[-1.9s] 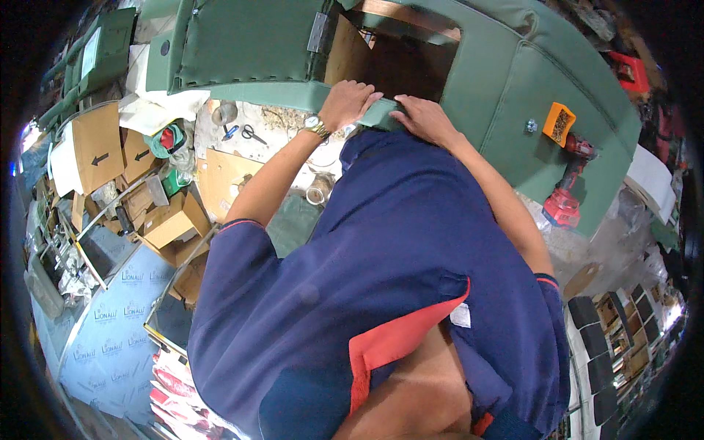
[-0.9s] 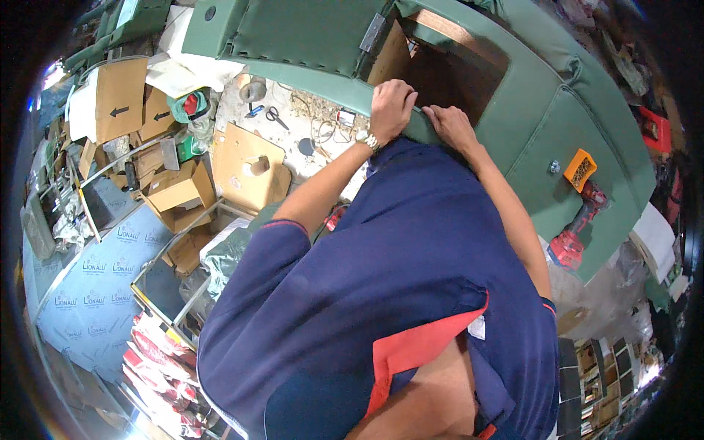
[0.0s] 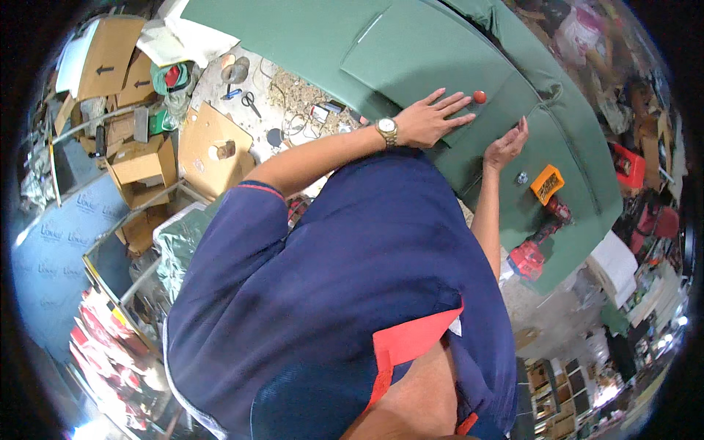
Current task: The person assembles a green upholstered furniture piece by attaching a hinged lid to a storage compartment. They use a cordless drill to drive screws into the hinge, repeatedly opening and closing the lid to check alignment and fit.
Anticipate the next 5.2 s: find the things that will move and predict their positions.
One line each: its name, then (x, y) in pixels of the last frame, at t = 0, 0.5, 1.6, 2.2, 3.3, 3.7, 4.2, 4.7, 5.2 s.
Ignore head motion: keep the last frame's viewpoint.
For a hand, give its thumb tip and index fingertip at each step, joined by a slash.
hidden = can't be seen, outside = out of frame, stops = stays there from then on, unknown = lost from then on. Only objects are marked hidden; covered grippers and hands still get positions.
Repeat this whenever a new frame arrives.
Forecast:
green upholstered hinged lid: (424, 68) (424, 69) (424, 69) (424, 69) (424, 69) (424, 69) (419, 62) (429, 59) outside
left hand: (451, 133)/(476, 122) (412, 107)/(423, 88) (350, 47)/(349, 34) (433, 42)/(436, 28) (474, 81)/(478, 68) (474, 115)/(471, 105) (478, 110)/(475, 102) (485, 84)/(479, 80) outside
right hand: (515, 126)/(522, 116) (508, 117)/(512, 110) (475, 82)/(498, 76) (511, 90)/(524, 82) (509, 100)/(521, 79) (503, 79)/(508, 69) (496, 75)/(503, 65) (554, 173)/(566, 173) (536, 225)/(555, 229)

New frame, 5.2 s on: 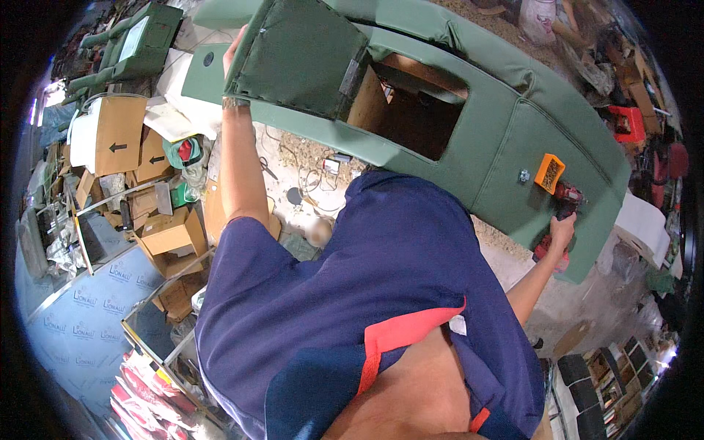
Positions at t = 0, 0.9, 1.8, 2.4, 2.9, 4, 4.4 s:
green upholstered hinged lid: (297, 57) (292, 66) (276, 64) (279, 62) (280, 63) (283, 59) (283, 57)
red cordless drill: (561, 223) (491, 153) (375, 144) stops
left hand: (241, 32)/(258, 23) (335, 119)/(321, 112) stops
right hand: (555, 216)/(574, 213) (492, 126)/(483, 125) (379, 112)/(374, 120) (378, 113)/(375, 120) (381, 110)/(377, 121) (374, 111)/(371, 119) (374, 112)/(375, 119)

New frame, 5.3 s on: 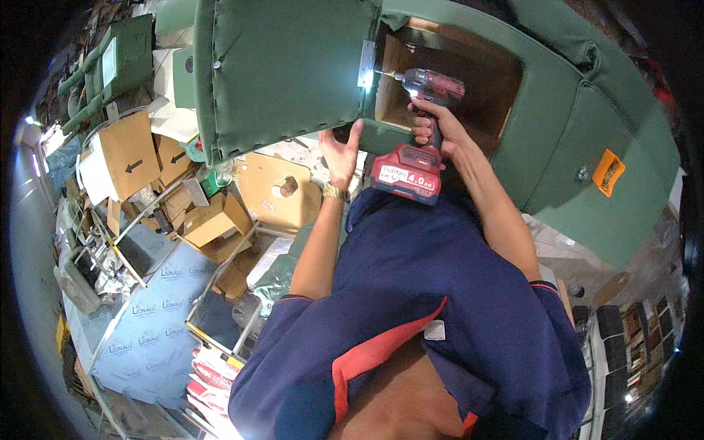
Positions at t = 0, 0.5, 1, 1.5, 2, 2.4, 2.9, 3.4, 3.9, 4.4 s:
red cordless drill: (424, 132) (426, 126) (428, 126) (560, 224) (562, 224) (436, 125) (429, 116) (431, 114) stops
left hand: (355, 121)/(342, 120) (385, 91)/(390, 85) (372, 66)/(379, 62) (573, 139)/(570, 130) (545, 128)/(543, 125) (390, 57)/(395, 47) (386, 55)/(392, 44) stops
right hand: (416, 101)/(412, 108) (419, 96)/(417, 105) (420, 97)/(416, 105) (577, 208)/(570, 201) (584, 206)/(575, 197) (437, 89)/(425, 95) (426, 81)/(423, 89) stops

